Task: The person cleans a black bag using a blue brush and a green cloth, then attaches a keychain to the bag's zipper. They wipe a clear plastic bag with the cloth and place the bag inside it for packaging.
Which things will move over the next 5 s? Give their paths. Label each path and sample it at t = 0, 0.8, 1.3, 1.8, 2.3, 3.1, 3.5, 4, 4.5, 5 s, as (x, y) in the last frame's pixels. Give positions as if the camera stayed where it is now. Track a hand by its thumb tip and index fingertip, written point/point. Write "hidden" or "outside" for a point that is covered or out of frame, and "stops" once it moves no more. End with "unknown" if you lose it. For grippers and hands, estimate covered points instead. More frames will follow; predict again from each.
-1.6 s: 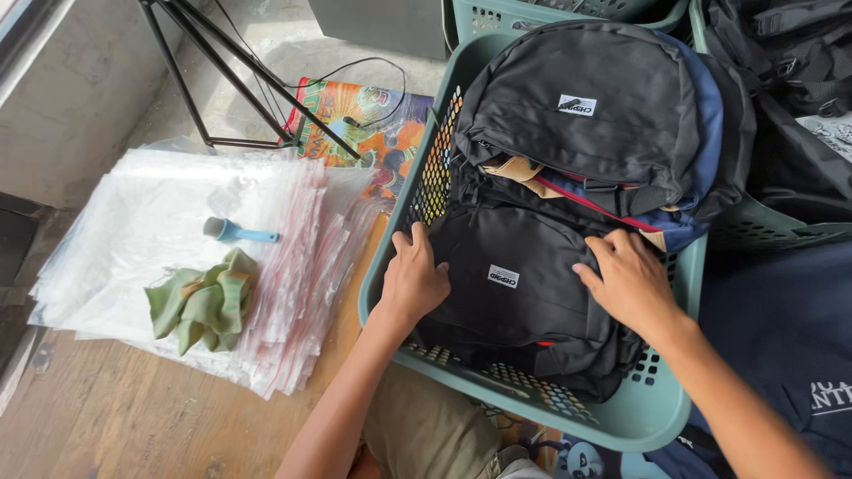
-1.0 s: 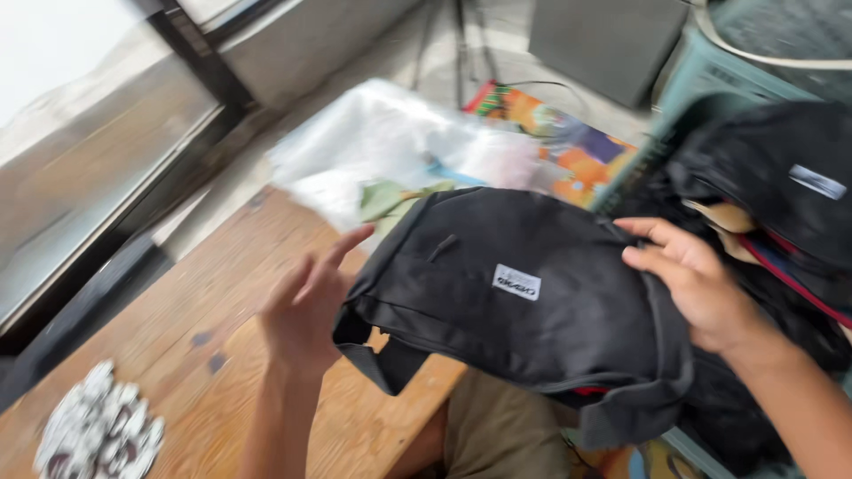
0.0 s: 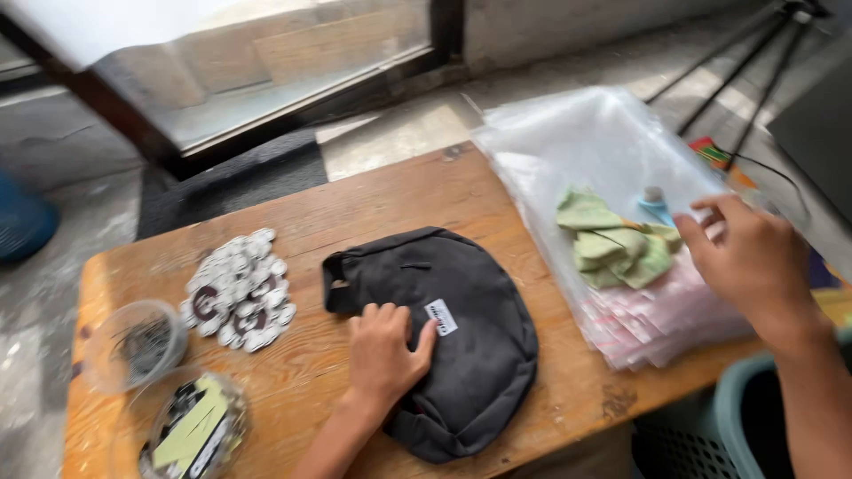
small blue brush: (659, 213) (684, 184) (450, 318) (430, 258) (488, 409) (477, 431) (526, 385) (492, 419) (528, 339) (487, 255)
left hand: (433, 325)/(404, 342) (409, 323)/(396, 337) (407, 326)/(396, 337) (405, 325)/(399, 336) (407, 326)/(398, 338) (450, 364)/(408, 337) (453, 364)/(412, 335) (449, 364)/(413, 333) (451, 365)/(429, 309) (452, 368)/(429, 310)
right hand: (678, 229)/(692, 215) (709, 197)/(720, 187) (473, 321)/(470, 312) (440, 270)/(431, 253) (498, 387)/(484, 396) (501, 431)/(486, 430) (545, 394)/(536, 384) (509, 413)/(494, 412) (544, 352)/(535, 349) (498, 260)/(482, 251)

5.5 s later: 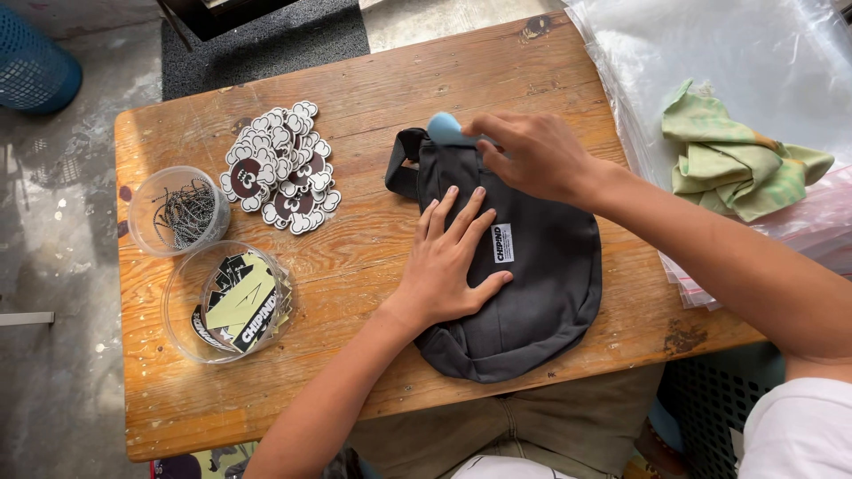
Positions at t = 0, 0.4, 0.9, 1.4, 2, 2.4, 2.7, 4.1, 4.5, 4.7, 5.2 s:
small blue brush: (466, 134) (504, 117) (510, 162) (579, 177) (606, 313) (478, 163) (468, 184) (504, 149) (494, 214) (501, 316) (490, 332)
left hand: (510, 279)/(493, 214) (509, 278)/(493, 214) (509, 276)/(493, 215) (510, 276)/(494, 214) (504, 264)/(491, 209) (426, 205)/(425, 169) (425, 204)/(428, 179) (433, 211)/(446, 188) stops
right hand: (485, 147)/(467, 133) (524, 140)/(508, 129) (529, 163)/(509, 146) (595, 186)/(587, 170) (626, 320)/(604, 316) (493, 180)/(480, 161) (476, 198)/(471, 184) (519, 169)/(511, 160) (507, 230)/(501, 214) (521, 323)/(511, 315) (509, 341)/(497, 341)

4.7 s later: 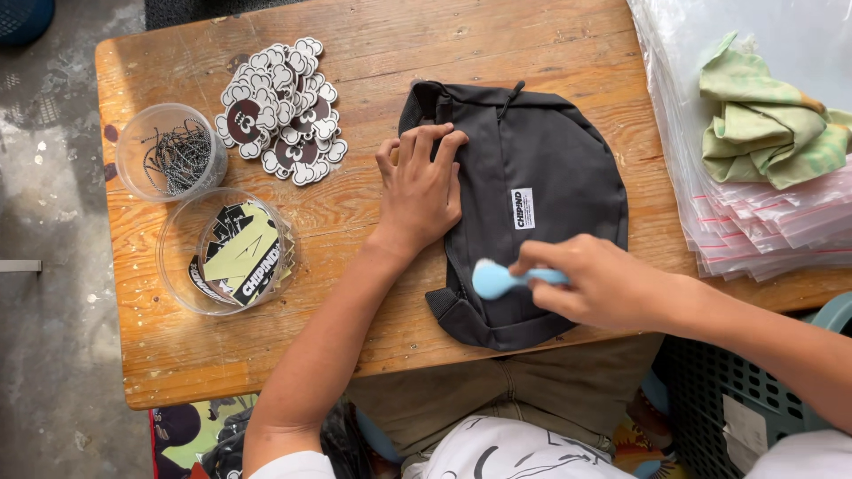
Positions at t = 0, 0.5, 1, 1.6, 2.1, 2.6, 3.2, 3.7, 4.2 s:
black sling bag with white label: (524, 216) (524, 216) (522, 217) (523, 217) (524, 219) (521, 221) (541, 221) (552, 218) (542, 216)
small blue brush: (516, 277) (505, 293) (520, 296) (501, 143) (563, 114) (610, 331) (704, 226) (683, 242) (657, 182)
left hand: (451, 168)/(465, 141) (450, 167)/(464, 142) (450, 167)/(463, 136) (449, 167)/(453, 123) (452, 168)/(467, 137) (451, 169)/(472, 136) (655, 231)/(606, 236) (629, 220)/(611, 240) (611, 226)/(592, 249)
right hand: (538, 285)/(527, 277) (524, 302)/(511, 302) (545, 294)/(532, 293) (521, 143)/(506, 128) (582, 131)/(574, 114) (629, 329)/(613, 323) (717, 239)/(714, 220) (710, 253)/(693, 238) (672, 193)/(659, 182)

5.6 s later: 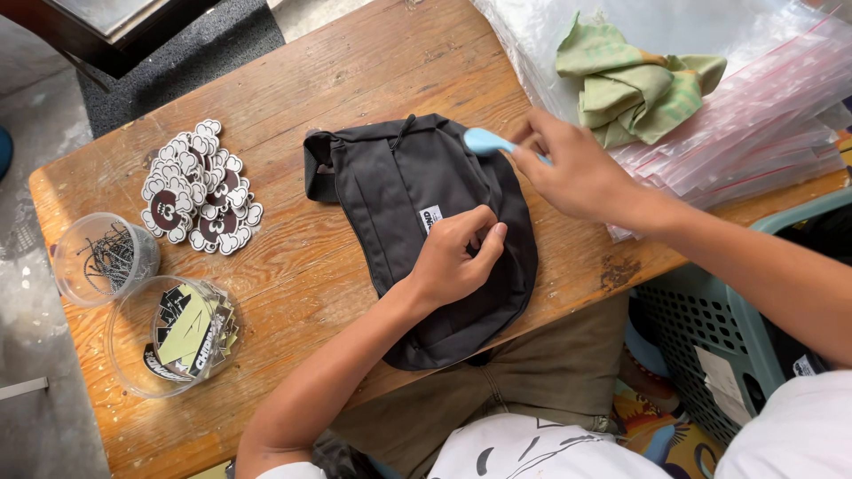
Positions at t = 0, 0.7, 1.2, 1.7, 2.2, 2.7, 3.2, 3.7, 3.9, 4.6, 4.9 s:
small blue brush: (506, 146) (587, 278) (506, 160) (544, 230) (580, 224) (562, 238) (542, 146) (501, 109) (476, 129) (383, 132) (376, 167)
left hand: (500, 226)/(486, 244) (502, 224)/(492, 242) (506, 225)/(495, 243) (502, 224)/(494, 241) (501, 224)/(493, 242) (501, 224)/(494, 243) (502, 225)/(494, 242) (508, 234)/(508, 207) (511, 241)/(520, 208) (366, 228)/(354, 192) (343, 231)/(340, 201)
right hand: (516, 152)/(519, 153) (599, 299)/(589, 280) (517, 165)/(513, 155) (556, 247)/(551, 240) (597, 243)/(588, 225) (581, 244)/(568, 233) (549, 159)/(544, 149) (507, 123)/(504, 115) (493, 136)/(490, 120) (397, 149)/(387, 132) (386, 180)/(378, 161)

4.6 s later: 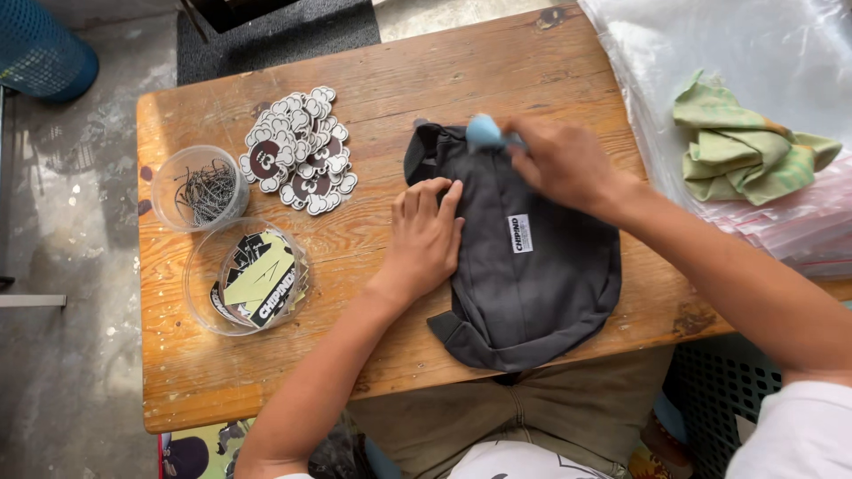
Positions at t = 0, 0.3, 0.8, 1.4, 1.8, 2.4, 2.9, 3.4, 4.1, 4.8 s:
black sling bag with white label: (522, 245) (519, 243) (526, 248) (519, 236) (558, 152) (524, 215) (533, 220) (534, 221) (537, 224) (527, 230)
small blue brush: (503, 136) (486, 166) (553, 307) (644, 297) (809, 98) (607, 141) (596, 168) (574, 201) (546, 311) (502, 187)
left hand: (459, 221)/(459, 185) (440, 218)/(448, 190) (444, 228)/(451, 195) (444, 229)/(473, 217) (475, 256)/(455, 249) (470, 239)/(458, 240) (492, 287)/(470, 281) (491, 273)/(474, 281) (485, 274)/(478, 281) (475, 279)/(468, 286)
right hand: (513, 154)/(506, 137) (493, 181)/(488, 162) (574, 323)/(561, 308) (623, 268)/(641, 280) (700, 92)/(769, 131) (596, 179)/(618, 172) (603, 181)/(616, 187) (577, 217)/(592, 202) (562, 315)/(558, 311) (523, 205)/(502, 194)

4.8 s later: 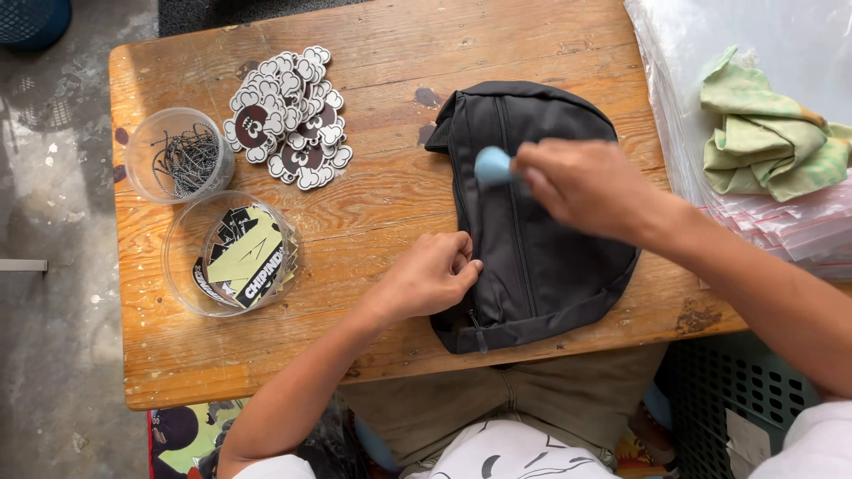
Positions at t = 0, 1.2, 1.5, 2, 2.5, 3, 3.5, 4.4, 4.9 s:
black sling bag with white label: (535, 216) (534, 223) (534, 225) (531, 230) (533, 232) (534, 235) (530, 235) stops
small blue brush: (511, 168) (506, 89) (540, 102) (567, 90) (549, 80) (615, 142) (643, 331) (545, 326) (593, 293)
left hand: (476, 265)/(468, 271) (472, 263)/(455, 271) (484, 233)/(460, 226) (501, 246)/(519, 203) (502, 246)/(520, 204) stops
right hand: (532, 189)/(511, 175) (514, 98)/(510, 85) (550, 110)/(542, 97) (576, 107)/(569, 89) (557, 104)/(545, 88) (634, 154)/(626, 142) (664, 329)/(648, 326) (565, 314)/(555, 321) (613, 300)/(601, 290)

